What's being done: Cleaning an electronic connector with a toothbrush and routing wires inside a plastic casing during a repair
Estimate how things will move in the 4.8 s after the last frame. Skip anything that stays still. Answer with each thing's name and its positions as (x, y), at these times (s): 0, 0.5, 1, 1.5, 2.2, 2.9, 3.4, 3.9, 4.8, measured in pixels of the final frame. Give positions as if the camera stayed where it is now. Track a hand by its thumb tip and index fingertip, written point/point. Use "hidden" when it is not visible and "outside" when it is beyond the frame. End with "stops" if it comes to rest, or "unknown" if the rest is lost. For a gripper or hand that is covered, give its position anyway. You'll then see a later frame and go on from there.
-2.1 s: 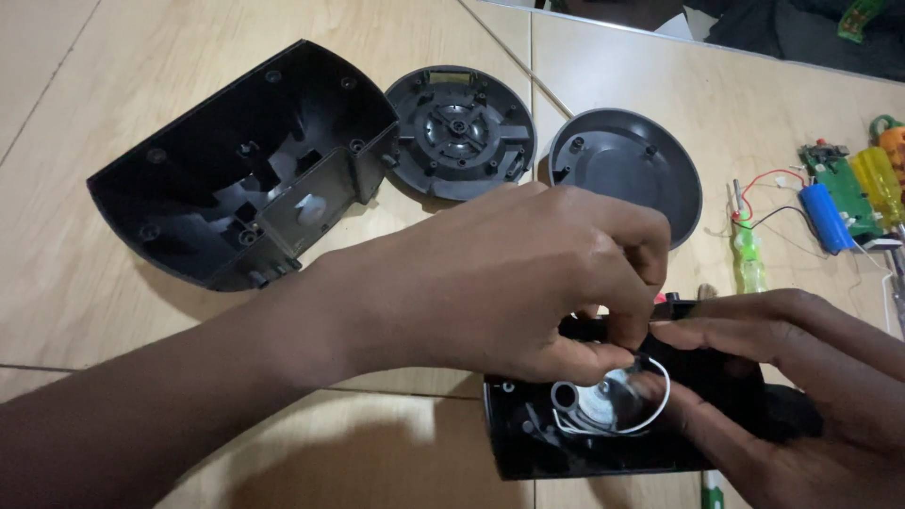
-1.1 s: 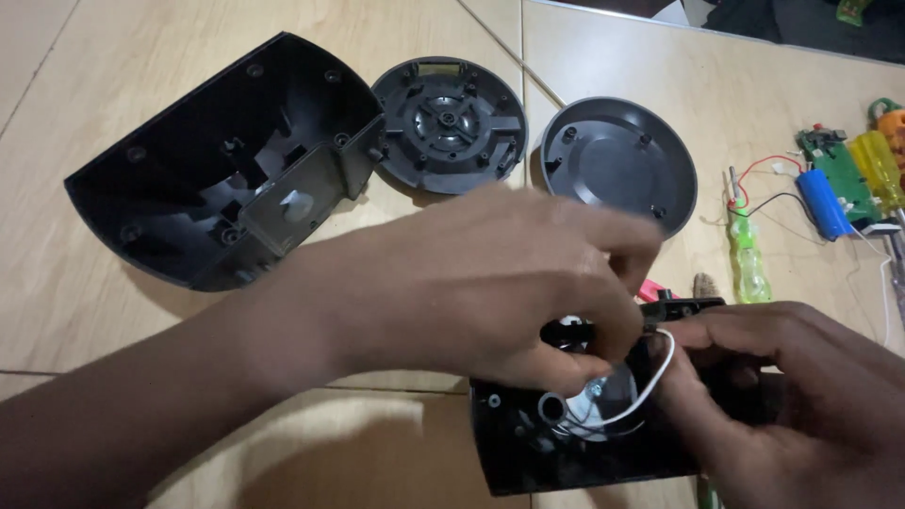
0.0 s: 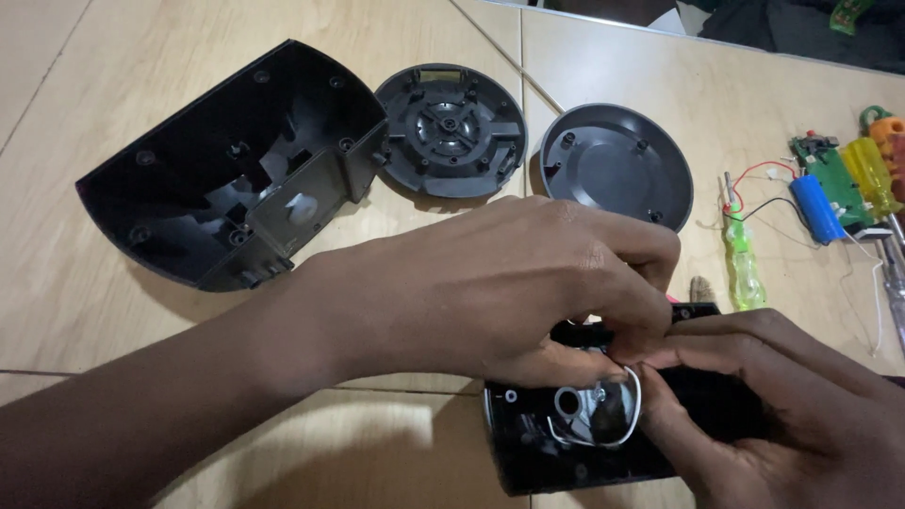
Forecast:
white wire with black connector: (636, 410) (626, 406) (643, 407) (649, 402) (660, 418) (646, 406) (643, 407) (647, 404) (653, 427)
left hand: (613, 350)/(597, 363) (602, 339)/(601, 348) (632, 349)/(621, 341) (619, 371)/(609, 327) (612, 364)/(613, 354) (605, 366)/(602, 346) (604, 346)/(606, 355) (601, 348)/(598, 361) (620, 387)/(632, 341)
right hand: (627, 364)/(627, 359) (633, 348)/(639, 350) (616, 371)/(627, 353) (617, 363)/(634, 362) (642, 363)/(635, 346) (624, 348)/(631, 355) (631, 347)/(630, 352) (631, 344)/(649, 365) (646, 364)/(653, 341)

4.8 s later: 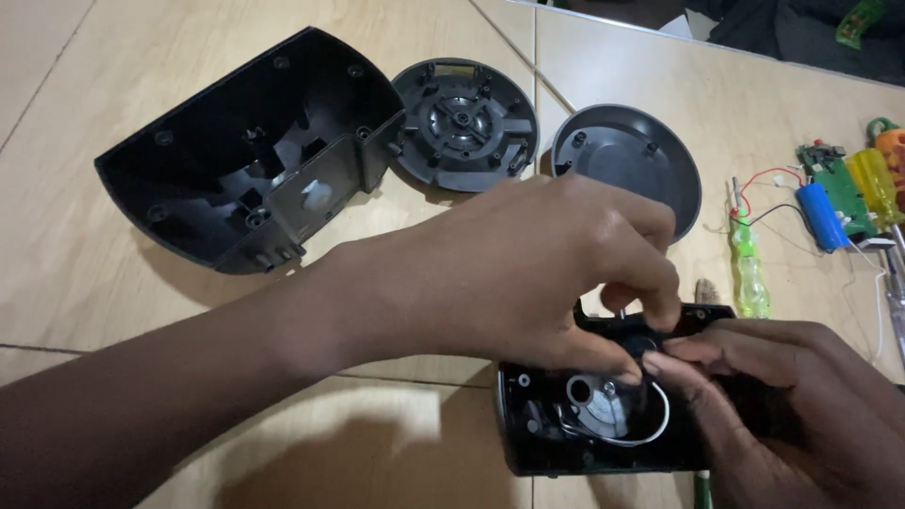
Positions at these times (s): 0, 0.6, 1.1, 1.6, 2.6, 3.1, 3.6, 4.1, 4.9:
black plastic casing half with motor: (632, 397) (626, 399) (629, 400) (633, 396) (644, 395) (630, 400) (653, 395) (650, 378) (636, 385)
white wire with black connector: (663, 421) (664, 421) (671, 418) (675, 392) (647, 419) (673, 371) (654, 357) (637, 345) (654, 401)
left hand: (633, 381)/(646, 336) (634, 374)/(642, 355) (639, 372)/(616, 353) (625, 342)/(633, 350) (679, 350)/(656, 348) (622, 334)/(614, 344) (647, 360)/(632, 364) (639, 403)/(636, 376) (623, 330)/(634, 347)
right hand: (657, 361)/(665, 339) (659, 356)/(675, 382) (676, 366)/(647, 350) (660, 379)/(667, 351) (686, 343)/(685, 337) (669, 359)/(666, 350) (672, 352)/(663, 360) (670, 338)/(660, 337) (674, 367)/(659, 324)

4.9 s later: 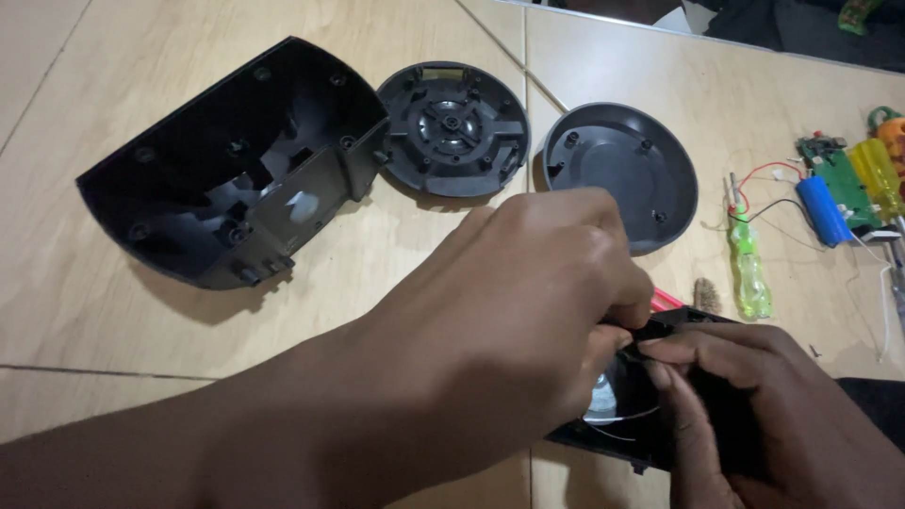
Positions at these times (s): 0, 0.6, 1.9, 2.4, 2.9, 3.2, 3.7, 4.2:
black plastic casing half with motor: (629, 396) (630, 400) (637, 405) (644, 419) (631, 418) (637, 414) (635, 416) (635, 424)
white wire with black connector: (648, 411) (670, 389) (660, 400) (667, 417) (648, 407) (656, 392) (661, 409) (651, 416)
left hand: (613, 341)/(625, 358) (619, 352)/(603, 369) (628, 363)/(637, 337) (630, 363)/(626, 361) (628, 387)/(609, 357) (611, 381)/(603, 353) (616, 367)/(611, 351) (593, 370)/(594, 367)
right hand: (669, 374)/(653, 331) (695, 362)/(667, 323) (651, 357)/(650, 343) (663, 348)/(660, 350) (669, 358)/(662, 335) (664, 352)/(655, 331) (657, 351)/(664, 330) (658, 336)/(667, 367)

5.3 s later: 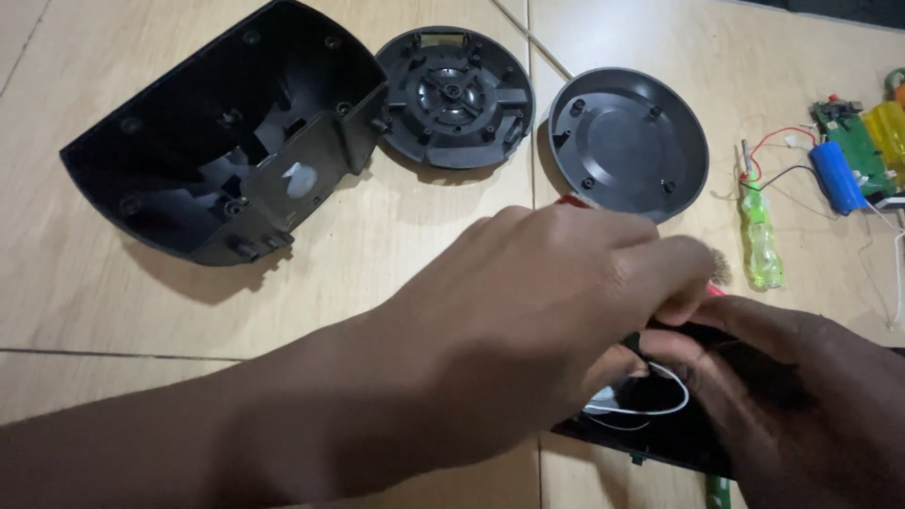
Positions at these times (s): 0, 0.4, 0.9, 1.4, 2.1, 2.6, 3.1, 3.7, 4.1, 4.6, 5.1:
black plastic casing half with motor: (651, 399) (653, 398) (655, 398) (656, 386) (648, 384) (642, 382) (638, 381) (647, 381) (642, 377) (720, 367) (636, 374)
white wire with black connector: (684, 396) (686, 398) (685, 391) (663, 379) (655, 374) (681, 349) (679, 354) (682, 340) (688, 355) (701, 362) (638, 391)
left hand: (622, 374)/(679, 309) (654, 325)/(638, 328) (629, 325)/(629, 333) (628, 349)/(640, 328) (643, 349)/(600, 375) (661, 320)/(621, 356) (656, 334)/(650, 340) (629, 330)/(663, 329) (645, 314)/(581, 350) (689, 321)/(666, 317) (616, 326)/(636, 336)
right hand: (660, 346)/(679, 290) (694, 350)/(661, 310) (665, 326)/(651, 315) (682, 316)/(663, 318) (669, 333)/(653, 330) (652, 358)/(665, 306) (658, 340)/(657, 302) (656, 319)/(632, 308) (648, 336)/(646, 310) (706, 365)/(649, 354) (660, 348)/(649, 330)

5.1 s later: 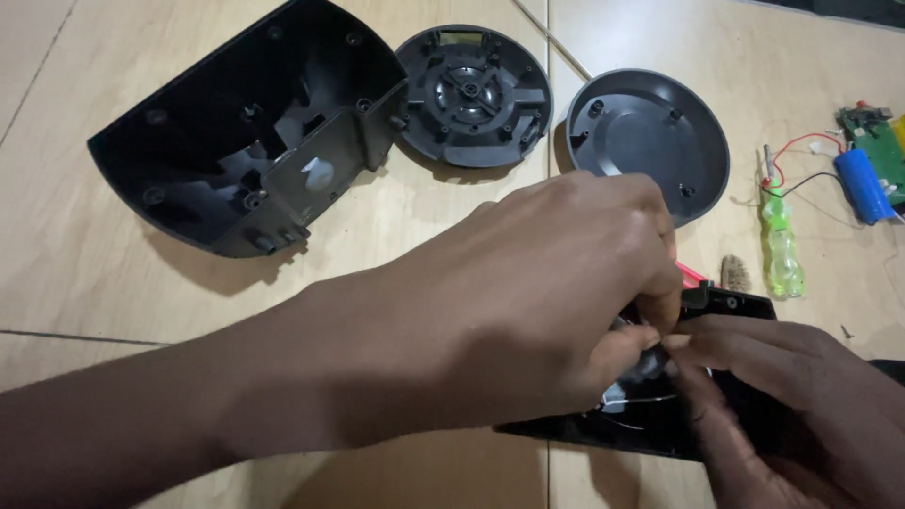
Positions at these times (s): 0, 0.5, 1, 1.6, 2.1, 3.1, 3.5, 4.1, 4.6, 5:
white wire with black connector: (656, 399) (674, 349) (684, 351) (677, 376) (666, 379) (672, 363) (679, 367) (680, 381) (698, 371) (691, 365)
left hand: (636, 333)/(655, 343) (633, 373)/(574, 362) (622, 340)/(605, 328) (605, 335)/(588, 327) (618, 324)/(602, 322) (625, 328)/(649, 328) (632, 331)/(634, 307) (670, 331)/(660, 324) (624, 335)/(655, 325) (627, 335)/(651, 323)
right hand: (680, 356)/(669, 337) (681, 349)/(678, 365) (685, 348)/(684, 330) (691, 331)/(651, 309) (652, 341)/(642, 325) (685, 324)/(673, 322) (682, 327)/(677, 308) (701, 328)/(703, 309) (701, 309)/(696, 313) (699, 320)/(701, 301)

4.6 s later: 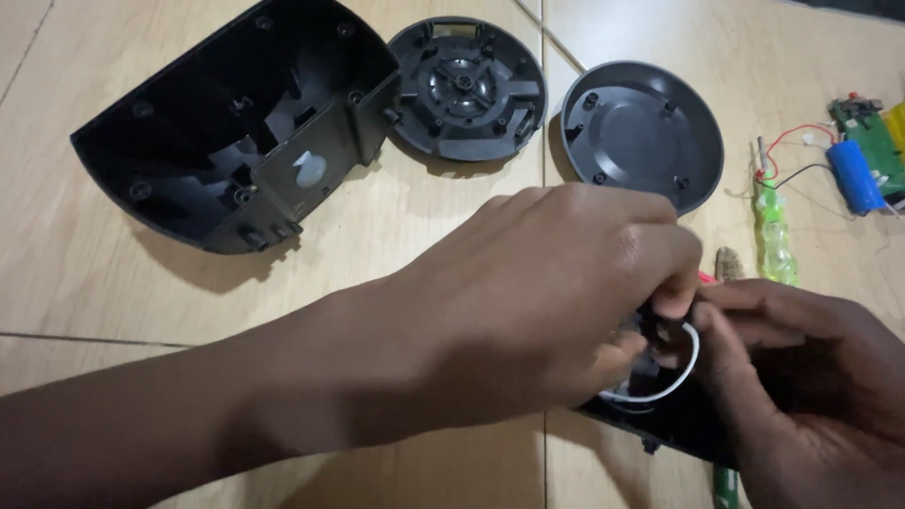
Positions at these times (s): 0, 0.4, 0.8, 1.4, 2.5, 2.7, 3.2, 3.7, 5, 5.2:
white wire with black connector: (692, 363) (685, 357) (680, 345) (695, 321) (699, 351) (685, 357) (699, 365) (703, 379) (696, 355) (680, 388)
left hand: (618, 328)/(649, 318) (622, 328)/(645, 316) (653, 311)/(634, 318) (655, 297)/(626, 324) (654, 327)/(642, 312) (664, 338)/(629, 311) (618, 328)/(596, 324) (681, 350)/(632, 333) (670, 348)/(648, 326) (662, 362)/(660, 334)
right hand: (694, 301)/(690, 306) (692, 312)/(695, 294) (676, 349)/(678, 295) (692, 341)/(690, 301) (720, 317)/(693, 293) (691, 332)/(669, 294) (687, 338)/(687, 307) (707, 331)/(710, 303) (680, 352)/(667, 323) (699, 341)/(675, 330)

